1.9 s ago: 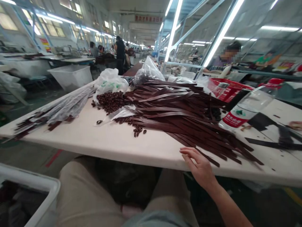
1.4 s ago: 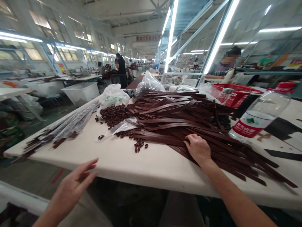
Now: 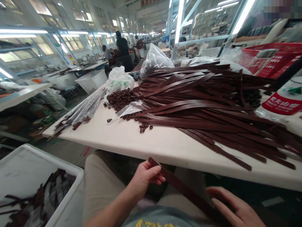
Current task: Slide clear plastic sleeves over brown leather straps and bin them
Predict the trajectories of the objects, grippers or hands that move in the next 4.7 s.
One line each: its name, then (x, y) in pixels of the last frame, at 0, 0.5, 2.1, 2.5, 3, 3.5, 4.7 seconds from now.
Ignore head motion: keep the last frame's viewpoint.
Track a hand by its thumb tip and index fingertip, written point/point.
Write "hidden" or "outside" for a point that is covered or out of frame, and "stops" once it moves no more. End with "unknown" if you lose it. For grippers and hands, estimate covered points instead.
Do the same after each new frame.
brown leather strap: (186, 191) (163, 173) hidden (185, 156) (182, 159) (175, 164) (163, 174)
small brown keeper loop: hidden hidden hidden (166, 145) (171, 152) (168, 160) hidden
left hand: (162, 165)/(161, 168) (158, 170)/(159, 176) (151, 127)/(154, 127) (166, 143)/(163, 138) (168, 152)/(166, 148) (170, 167)/(168, 158) (157, 172)/(155, 167)

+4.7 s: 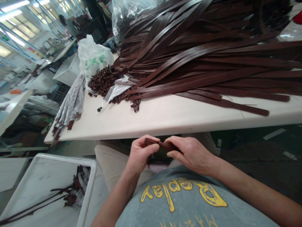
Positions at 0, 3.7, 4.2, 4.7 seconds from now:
brown leather strap: (168, 147) hidden hidden (186, 149)
clear plastic sleeve: hidden hidden (106, 93) (131, 120)
left hand: (159, 147)/(157, 142) (113, 114)/(114, 110) (103, 96)/(100, 99) (142, 135)/(141, 125)

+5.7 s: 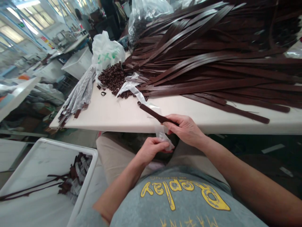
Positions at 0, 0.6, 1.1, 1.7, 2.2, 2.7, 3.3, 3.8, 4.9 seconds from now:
brown leather strap: (164, 120) (184, 145) (185, 147) (192, 157) (176, 156) (156, 150) (157, 145) (156, 145) (172, 153)
clear plastic sleeve: (153, 113) (140, 113) (140, 125) (142, 139) (148, 135) (140, 141) (147, 138) (159, 148) (187, 160)
left hand: (171, 143)/(171, 146) (164, 125)/(164, 129) (166, 128)/(167, 131) (171, 138)/(171, 139) (167, 148)/(169, 144) (152, 148)/(155, 143) (153, 144)/(155, 136) (150, 143)/(150, 133) (138, 131)/(142, 130)
right hand: (165, 123)/(163, 126) (193, 152)/(195, 162) (189, 151)/(192, 159) (204, 169)/(207, 181) (186, 164)/(187, 172) (167, 158)/(175, 166) (168, 156)/(176, 164) (169, 155)/(175, 163) (202, 171)/(212, 180)

